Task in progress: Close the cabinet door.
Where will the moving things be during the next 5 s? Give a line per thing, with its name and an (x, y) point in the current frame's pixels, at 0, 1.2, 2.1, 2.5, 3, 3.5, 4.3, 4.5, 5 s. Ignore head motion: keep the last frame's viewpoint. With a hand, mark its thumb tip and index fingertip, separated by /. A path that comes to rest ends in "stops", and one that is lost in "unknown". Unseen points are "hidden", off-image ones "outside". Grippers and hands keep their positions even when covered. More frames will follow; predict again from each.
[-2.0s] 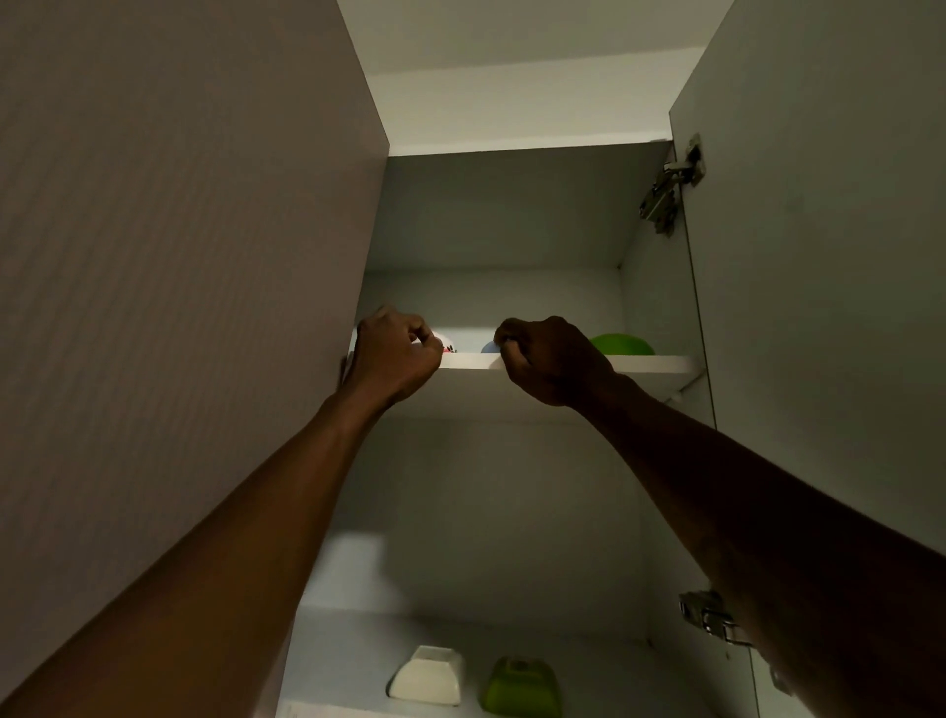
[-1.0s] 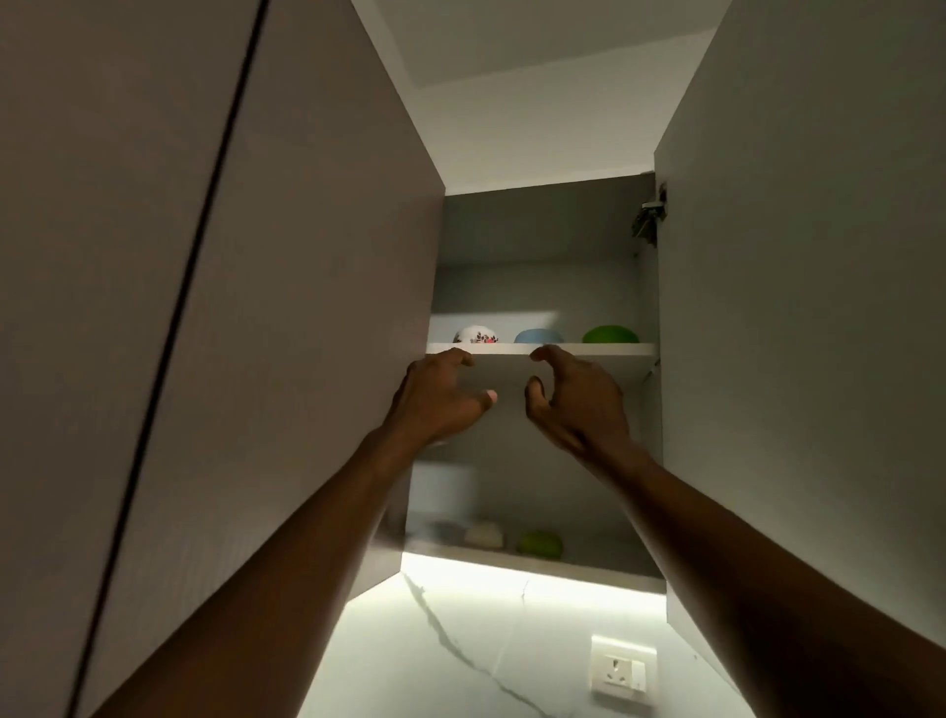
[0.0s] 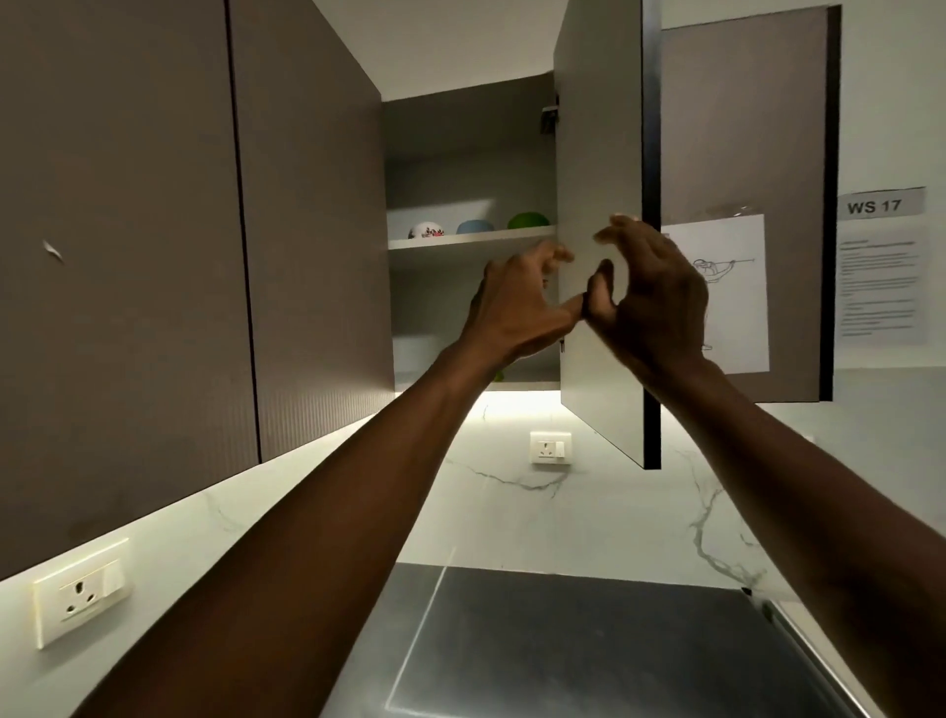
brown ribbed cabinet door: (606, 215) (489, 233) (478, 251) (479, 253) (510, 248) stops
brown cabinet door with white chip: (118, 252) (118, 252) (118, 252) (118, 252) (118, 252) (118, 252) (118, 252) (118, 252) (36, 234)
left hand: (598, 295)/(569, 259) (404, 323)/(404, 318) (398, 344)/(380, 320) (418, 345)/(397, 330) (424, 366)/(403, 339) (391, 393)/(362, 358) outside unknown
right hand: (595, 264)/(601, 237) (392, 319)/(396, 300) (400, 349)/(406, 331) (416, 360)/(421, 331) (427, 364)/(429, 338) (413, 390)/(413, 355) outside unknown

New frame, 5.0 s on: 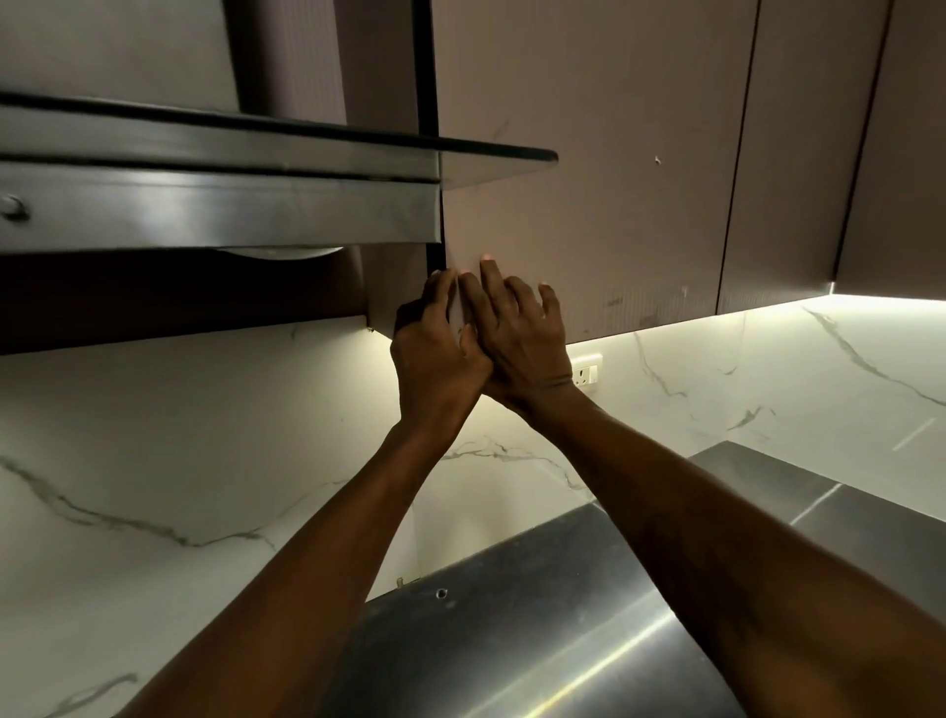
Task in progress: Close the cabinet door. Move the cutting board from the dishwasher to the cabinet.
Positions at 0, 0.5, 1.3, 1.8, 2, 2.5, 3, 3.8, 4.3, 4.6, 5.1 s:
brown cabinet door with white chip: (588, 155) (631, 138) (845, 104) (908, 92) (926, 98) (929, 129) outside outside outside hidden hidden
left hand: (475, 318)/(441, 272) (544, 290)/(560, 314) outside outside outside outside outside unknown
right hand: (453, 353)/(476, 278) (531, 387)/(567, 282) outside outside outside outside outside unknown

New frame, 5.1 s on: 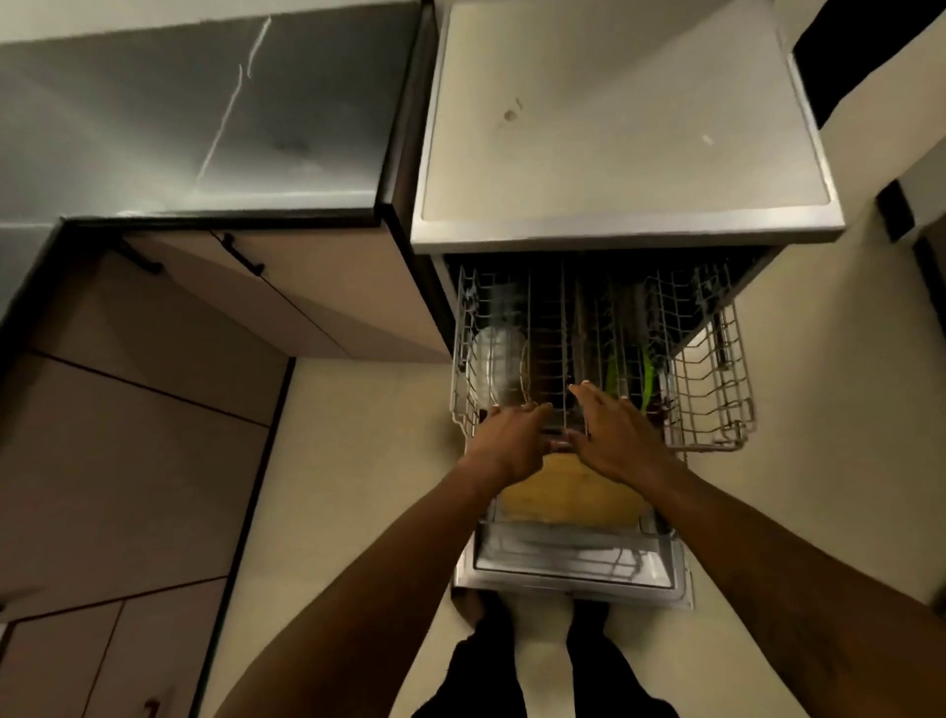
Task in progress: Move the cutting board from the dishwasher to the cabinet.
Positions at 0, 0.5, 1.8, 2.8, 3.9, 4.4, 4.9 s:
empty wire dishwasher rack: (599, 355) (598, 357) (579, 290) (591, 289) stops
wooden cutting board: (569, 491) (569, 491) (569, 491) (569, 491) (575, 432) (516, 392) (93, 418)
left hand: (556, 441)/(553, 399) (567, 451)/(570, 444) (554, 342)/(533, 310) (562, 447)/(557, 419) (531, 402)/(526, 399) (408, 412)/(416, 414) outside
right hand: (564, 431)/(576, 382) (590, 446)/(586, 438) (564, 345)/(573, 309) (570, 429)/(571, 400) (587, 409)/(581, 404) (535, 399)/(522, 396) (197, 373)/(220, 345)

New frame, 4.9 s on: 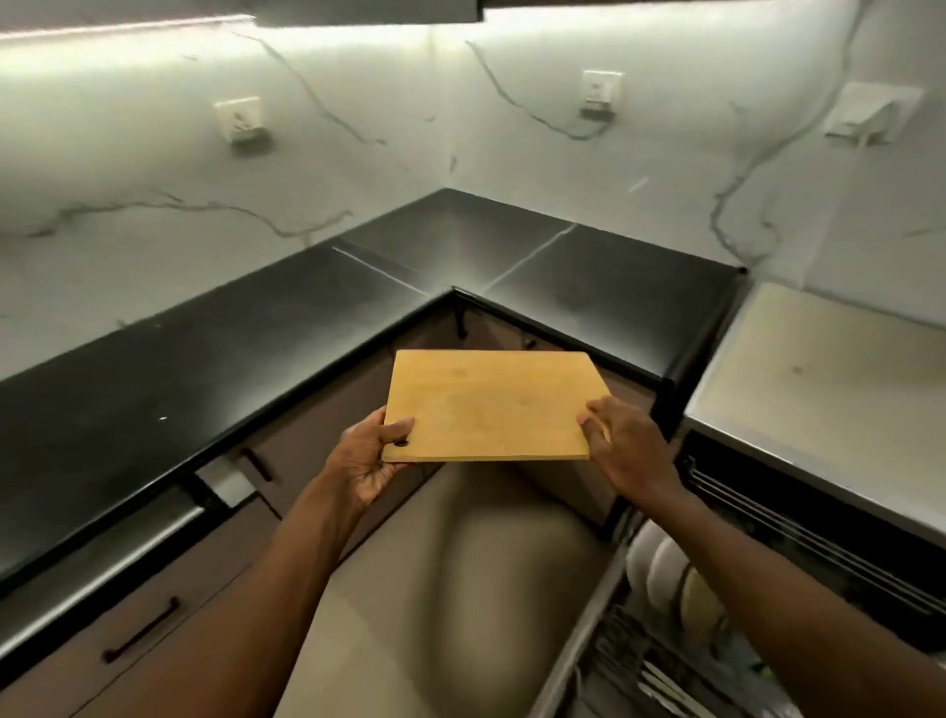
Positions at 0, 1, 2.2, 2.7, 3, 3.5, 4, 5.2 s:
wooden cutting board: (495, 404) (216, 198) outside outside outside outside outside outside
left hand: (412, 430)/(414, 410) (138, 238)/(124, 227) outside outside outside outside outside (104, 106)/(69, 56)
right hand: (583, 416)/(588, 406) (311, 205)/(324, 189) outside outside outside/(136, 2) outside outside (151, 92)/(148, 56)

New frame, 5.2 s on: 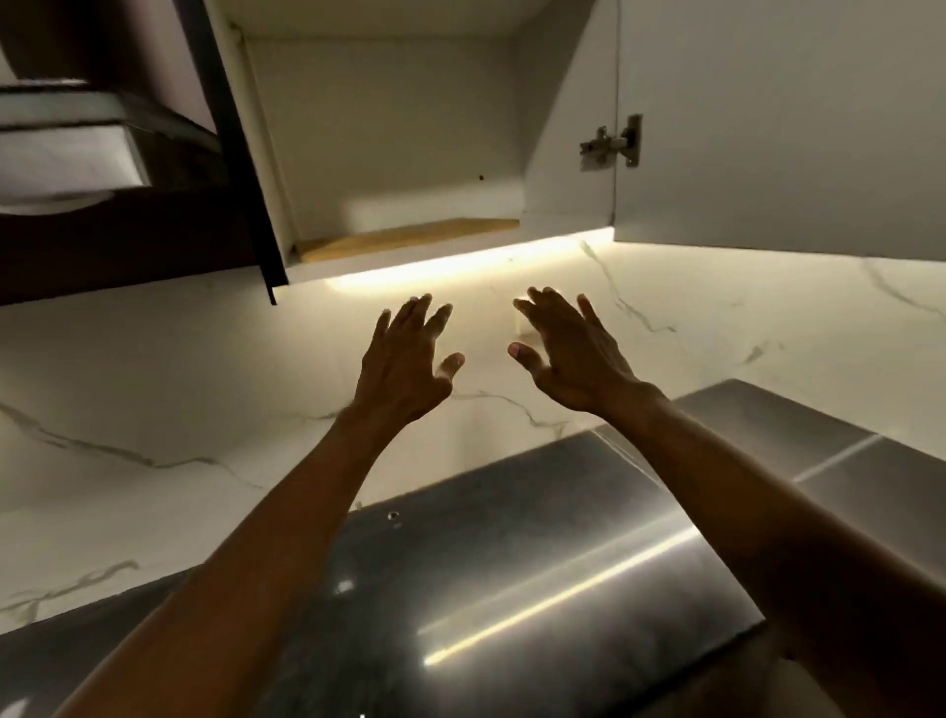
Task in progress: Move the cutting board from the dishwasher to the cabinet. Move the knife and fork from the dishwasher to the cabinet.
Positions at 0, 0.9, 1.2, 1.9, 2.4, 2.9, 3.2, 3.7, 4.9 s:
left hand: (457, 354)/(441, 299) outside unknown
right hand: (516, 344)/(522, 299) outside unknown

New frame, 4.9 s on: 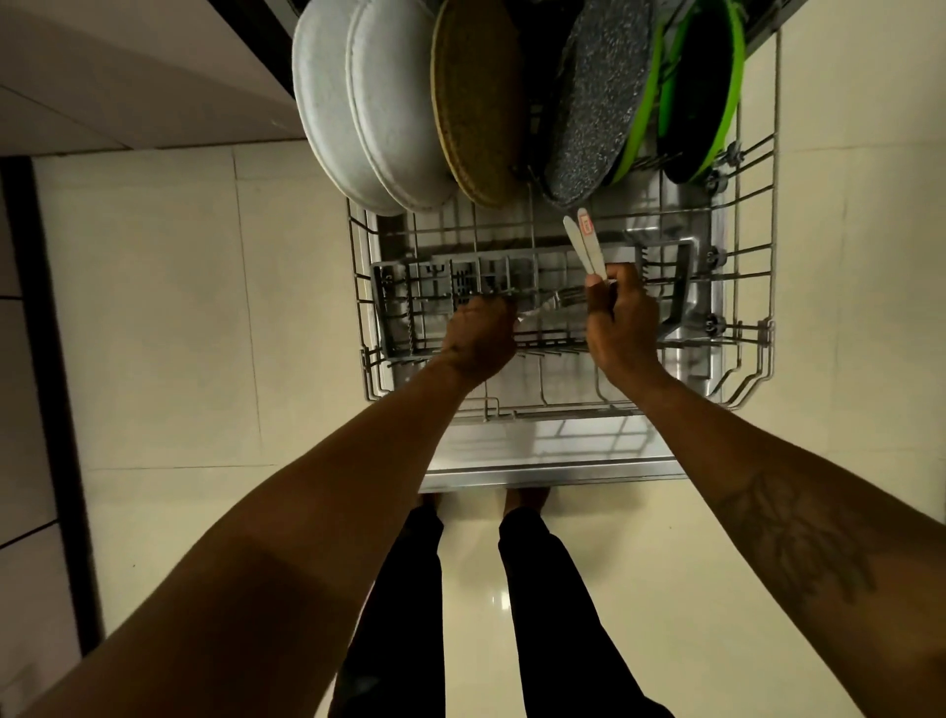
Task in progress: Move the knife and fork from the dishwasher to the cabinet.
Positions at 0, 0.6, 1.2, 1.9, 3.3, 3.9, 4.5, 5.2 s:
steel forks: (544, 306) (456, 242) hidden hidden hidden hidden hidden hidden
steel table knives: (594, 264) (545, 182) hidden hidden hidden hidden hidden hidden
left hand: (500, 324)/(510, 315) (463, 275)/(490, 281) unknown
right hand: (595, 278)/(598, 285) (534, 192)/(525, 234) unknown

